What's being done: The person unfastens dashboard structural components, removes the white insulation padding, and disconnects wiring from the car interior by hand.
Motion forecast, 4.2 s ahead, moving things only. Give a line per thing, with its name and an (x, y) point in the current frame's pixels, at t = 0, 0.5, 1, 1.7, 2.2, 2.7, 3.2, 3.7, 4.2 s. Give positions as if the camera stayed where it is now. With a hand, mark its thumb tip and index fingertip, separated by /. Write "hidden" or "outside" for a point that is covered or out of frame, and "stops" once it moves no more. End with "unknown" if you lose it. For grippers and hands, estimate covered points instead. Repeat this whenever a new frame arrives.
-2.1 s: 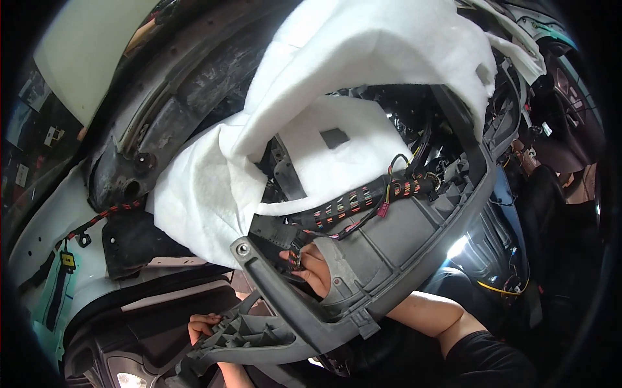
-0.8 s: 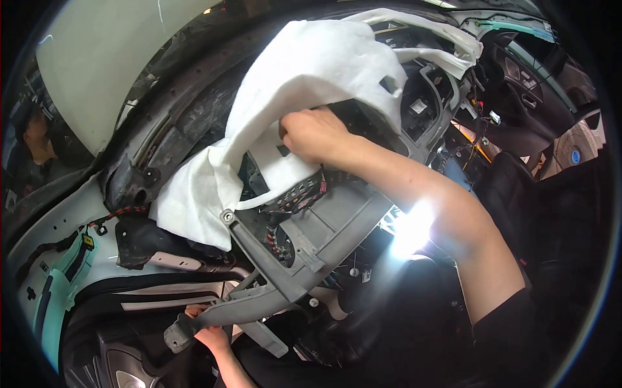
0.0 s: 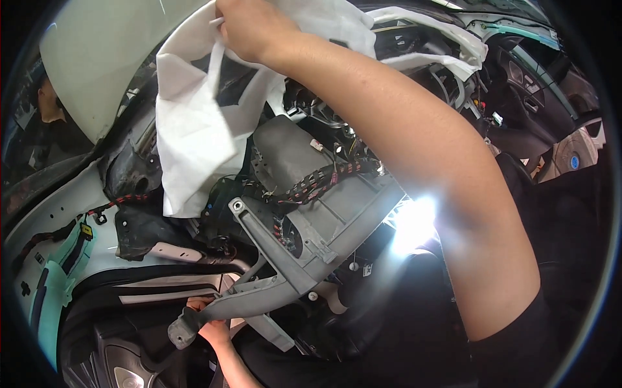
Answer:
white insulation padding: (228, 78) (315, 82) (380, 111) (361, 117) (384, 19) (341, 18) (302, 17) (304, 19) (285, 70)
gray dashboard support beam: (379, 204) (391, 189) (331, 249) (330, 257) (402, 193) (401, 195) (389, 210) (404, 198) (407, 187)
left hand: (218, 301)/(206, 309) (220, 307)/(204, 299) (220, 305)/(203, 296) (222, 309)/(207, 299) (222, 303)/(207, 310) (215, 304)/(209, 312) (215, 306)/(209, 308) (221, 309)/(211, 317) (220, 305)/(213, 312)
right hand: (229, 30)/(229, 20) outside (483, 78)/(478, 70) (410, 182)/(406, 153) outside outside (309, 8)/(315, 1) (299, 19)/(298, 17) (377, 9)/(371, 5)

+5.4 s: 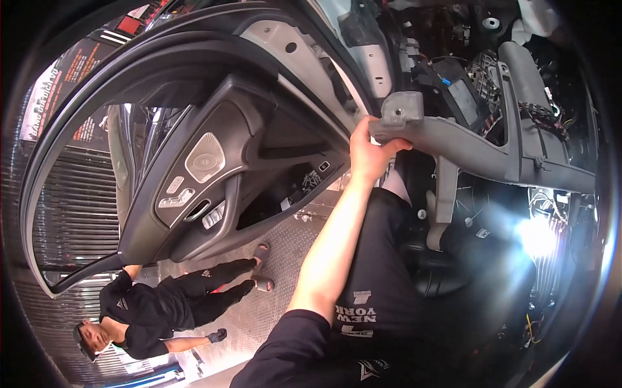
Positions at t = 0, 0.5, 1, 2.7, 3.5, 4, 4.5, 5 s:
gray dashboard support beam: (554, 175) (574, 181) (569, 177) (532, 146) (495, 108) (498, 122) hidden hidden
black and red wiring harness: (536, 114) (536, 114) (536, 114) (525, 108) (506, 91) (511, 99) stops
left hand: (407, 141)/(386, 125) (388, 137)/(381, 123) (383, 130)/(373, 122) (418, 161)/(408, 146) (317, 106)/(315, 99) (292, 114)/(293, 116) unknown

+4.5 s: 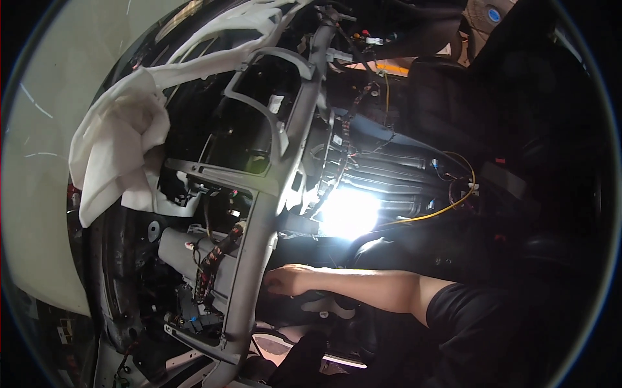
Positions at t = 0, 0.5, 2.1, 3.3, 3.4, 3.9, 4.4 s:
gray dashboard support beam: hidden hidden (243, 226) (219, 204) (218, 205) (216, 203) (222, 197)
black and red wiring harness: (212, 260) (210, 261) (204, 271) (193, 255) (190, 254) (188, 254) (185, 254)
right hand: (271, 293)/(270, 286) (270, 294)/(270, 288) (267, 291)/(267, 276) (261, 293)/(248, 269) (264, 296)/(249, 269) (259, 283)/(255, 277) (283, 246)/(291, 240)

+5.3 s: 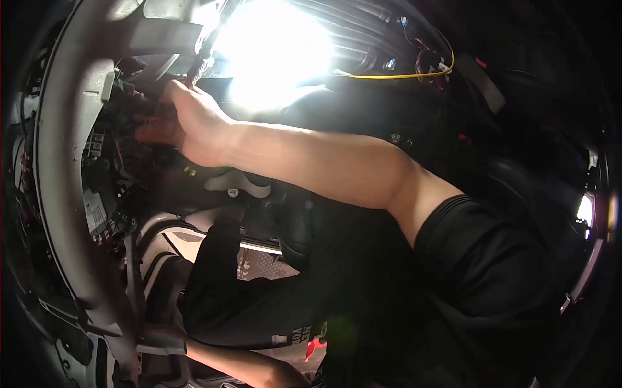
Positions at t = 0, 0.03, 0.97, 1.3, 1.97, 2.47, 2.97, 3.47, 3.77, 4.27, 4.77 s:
gray dashboard support beam: (73, 78) (71, 77) (157, 52) (160, 42) (117, 56) (116, 59) (109, 45) (98, 48) stops
black and red wiring harness: (146, 107) (144, 106) (29, 159) (24, 170) (32, 154) (40, 154) (34, 164) (33, 190) stops
left hand: (187, 324)/(174, 327) (185, 325)/(173, 328) (147, 322)/(143, 317) (146, 323)/(143, 316) (129, 319)/(126, 316) (145, 289)/(143, 283) (192, 334)/(184, 326) (257, 325)/(229, 343) (255, 343)/(231, 360) (238, 349)/(221, 364) (235, 346)/(220, 360)
right hand: (167, 79)/(153, 80) (162, 86)/(149, 88) (151, 70)/(144, 77) (150, 75)/(139, 74) (143, 90)/(140, 100) (130, 89)/(131, 102) (167, 183)/(166, 166) (311, 184)/(294, 150) (311, 198)/(295, 158) (311, 184)/(295, 145) (303, 154)/(304, 108)

